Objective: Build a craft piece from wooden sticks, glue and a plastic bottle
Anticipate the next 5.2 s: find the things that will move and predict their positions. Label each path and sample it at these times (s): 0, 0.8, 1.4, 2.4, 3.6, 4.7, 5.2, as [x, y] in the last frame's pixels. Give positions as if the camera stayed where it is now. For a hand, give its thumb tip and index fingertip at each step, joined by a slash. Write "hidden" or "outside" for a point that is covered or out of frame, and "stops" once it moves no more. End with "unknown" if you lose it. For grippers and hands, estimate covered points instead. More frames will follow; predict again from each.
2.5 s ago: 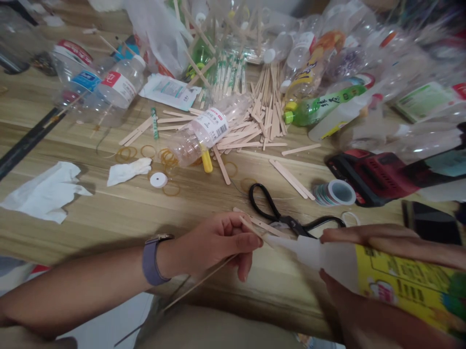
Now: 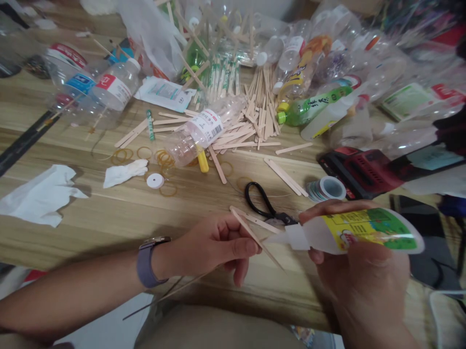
glue bottle with yellow label: [351, 233] [345, 233] [338, 229] [360, 183] [265, 161] stops
wooden stick on a thin skewer: [257, 239] [262, 260] [259, 249] [254, 223] [259, 227] [229, 263] [239, 276]
flat wooden stick with a hole: [257, 221] [257, 221] [257, 221] [257, 221] hidden [253, 216] [243, 239]
left hand: [268, 244]/[254, 254] [265, 254]/[246, 254] [258, 251]/[246, 259] [256, 223]/[251, 240] [260, 232]/[250, 248] [241, 264]/[225, 286] [234, 273]/[229, 306]
right hand: [357, 239]/[333, 212] [355, 240]/[327, 214] [339, 227]/[321, 213] [390, 181]/[335, 173] [307, 177]/[300, 180] [262, 220]/[264, 225] [253, 245]/[255, 253]

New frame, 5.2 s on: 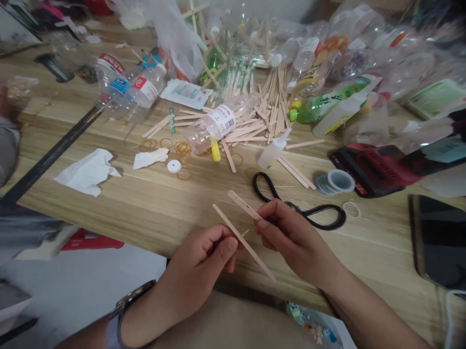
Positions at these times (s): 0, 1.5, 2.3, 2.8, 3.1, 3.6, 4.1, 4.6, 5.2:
wooden stick on a thin skewer: [242, 240] [253, 250] [259, 256] [249, 253] [250, 262] [253, 262] [254, 264] [252, 264] [249, 258]
flat wooden stick with a hole: [248, 208] [248, 237] [256, 244] [249, 241] [252, 249] [255, 249] [260, 251] [259, 253] [253, 244]
left hand: [238, 237]/[232, 264] [246, 240]/[236, 268] [252, 243]/[243, 268] [238, 246]/[240, 264] [240, 250]/[245, 268] [239, 247]/[250, 261] [251, 250]/[265, 276] [248, 251]/[253, 280] [254, 247]/[248, 262]
right hand: [256, 218]/[258, 227] [256, 235]/[264, 247] [262, 241]/[273, 254] [255, 240]/[264, 255] [258, 246]/[266, 260] [264, 249]/[270, 260] [263, 249]/[250, 252] [263, 252]/[253, 256] [255, 242]/[258, 256]

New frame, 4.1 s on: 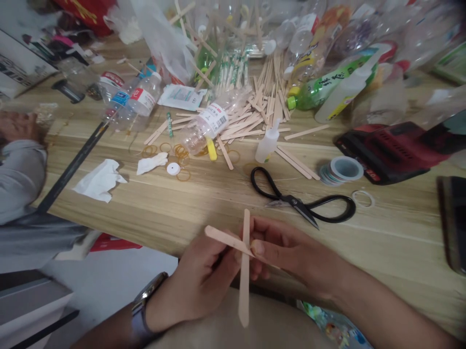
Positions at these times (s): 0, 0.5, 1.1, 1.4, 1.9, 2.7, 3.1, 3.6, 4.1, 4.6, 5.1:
wooden stick on a thin skewer: [245, 260] [245, 260] [240, 254] [242, 251] [243, 254] [246, 257] [243, 248] [220, 219] [230, 234] [231, 248] [233, 252]
flat wooden stick with a hole: [242, 246] [241, 248] [237, 239] [237, 236] [237, 239] [238, 238] [236, 231] [230, 225] [240, 244] [240, 258] [242, 263]
left hand: [242, 246]/[257, 271] [241, 247]/[247, 276] [244, 243]/[240, 258] [243, 237]/[240, 252] [243, 243]/[241, 255] [238, 245]/[244, 259] [240, 235]/[241, 250] [230, 220]/[222, 235] [238, 237]/[225, 247] [238, 250]/[232, 255] [240, 254]/[234, 258]
right hand: [247, 245]/[242, 248] [249, 248]/[243, 252] [243, 238]/[250, 252] [246, 238]/[249, 250] [246, 244]/[252, 258] [248, 247]/[255, 262] [246, 238]/[251, 252] [246, 227]/[245, 242] [243, 245]/[223, 224] [239, 261]/[226, 247] [239, 265]/[230, 251]

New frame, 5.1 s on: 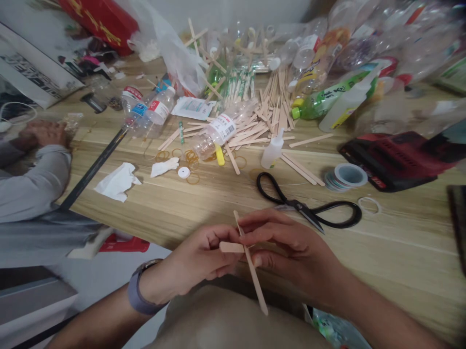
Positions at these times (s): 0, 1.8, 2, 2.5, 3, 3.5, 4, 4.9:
wooden stick on a thin skewer: [241, 249] [241, 256] [241, 260] [240, 260] [125, 174] [245, 181] [253, 189] [252, 194]
flat wooden stick with a hole: [249, 258] [238, 239] [237, 242] [237, 243] [131, 167] [242, 182] [245, 202] [247, 209]
left hand: [247, 250]/[241, 255] [245, 238]/[245, 253] [245, 243]/[239, 257] [246, 243]/[237, 261] [104, 175]/[135, 194] [236, 177]/[240, 185] [247, 188]/[249, 199] [250, 192]/[248, 205]
right hand: [247, 258]/[239, 245] [239, 254]/[227, 236] [240, 257]/[227, 245] [240, 262]/[229, 241] [269, 202]/[260, 194] [278, 188]/[274, 180] [261, 194]/[254, 191] [261, 200]/[252, 201]

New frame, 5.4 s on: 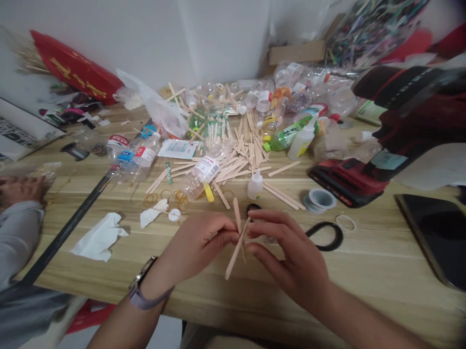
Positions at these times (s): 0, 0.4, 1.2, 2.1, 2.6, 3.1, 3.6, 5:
wooden stick on a thin skewer: [240, 230] [244, 231] [218, 251] [207, 260] [239, 284] [254, 321] [247, 260] [262, 280]
flat wooden stick with a hole: [238, 246] [243, 242] [210, 244] [199, 251] [235, 267] [256, 301] [245, 248] [268, 268]
black scissors: [294, 233] [294, 233] [289, 233] [325, 236] [306, 260] [293, 249] [335, 241] [291, 267]
left hand: [235, 227]/[238, 242] [238, 227]/[243, 241] [225, 243]/[211, 263] [209, 248]/[211, 258] [243, 270]/[232, 276] [268, 313]/[269, 302] [249, 253]/[243, 270] [274, 271]/[263, 280]
right hand: [253, 241]/[247, 232] [268, 240]/[260, 234] [308, 232]/[284, 228] [322, 252]/[324, 264] [333, 273]/[347, 307] [279, 259]/[272, 261] [301, 237]/[290, 210] [296, 275]/[272, 252]

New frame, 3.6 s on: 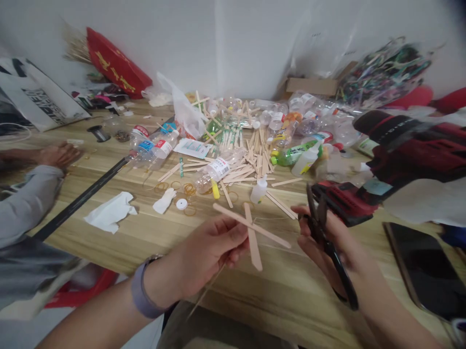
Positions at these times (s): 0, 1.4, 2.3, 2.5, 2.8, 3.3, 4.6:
wooden stick on a thin skewer: [252, 234] [260, 255] [264, 253] [267, 248] [267, 244] [262, 236] [263, 235]
flat wooden stick with a hole: [252, 225] [266, 247] [270, 248] [274, 246] [274, 243] [268, 238] [270, 235]
black scissors: [323, 238] [283, 258] [286, 261] [290, 263] [289, 264] [294, 265] [276, 215]
left hand: [256, 226]/[247, 244] [272, 248]/[261, 258] [272, 249]/[261, 254] [276, 245]/[262, 254] [281, 246]/[263, 251] [273, 235]/[257, 246] [270, 228]/[266, 241]
right hand: [295, 233]/[289, 211] [286, 266]/[268, 243] [285, 268]/[272, 254] [287, 264]/[276, 255] [286, 263]/[276, 258] [280, 252]/[278, 256] [274, 231]/[258, 218]

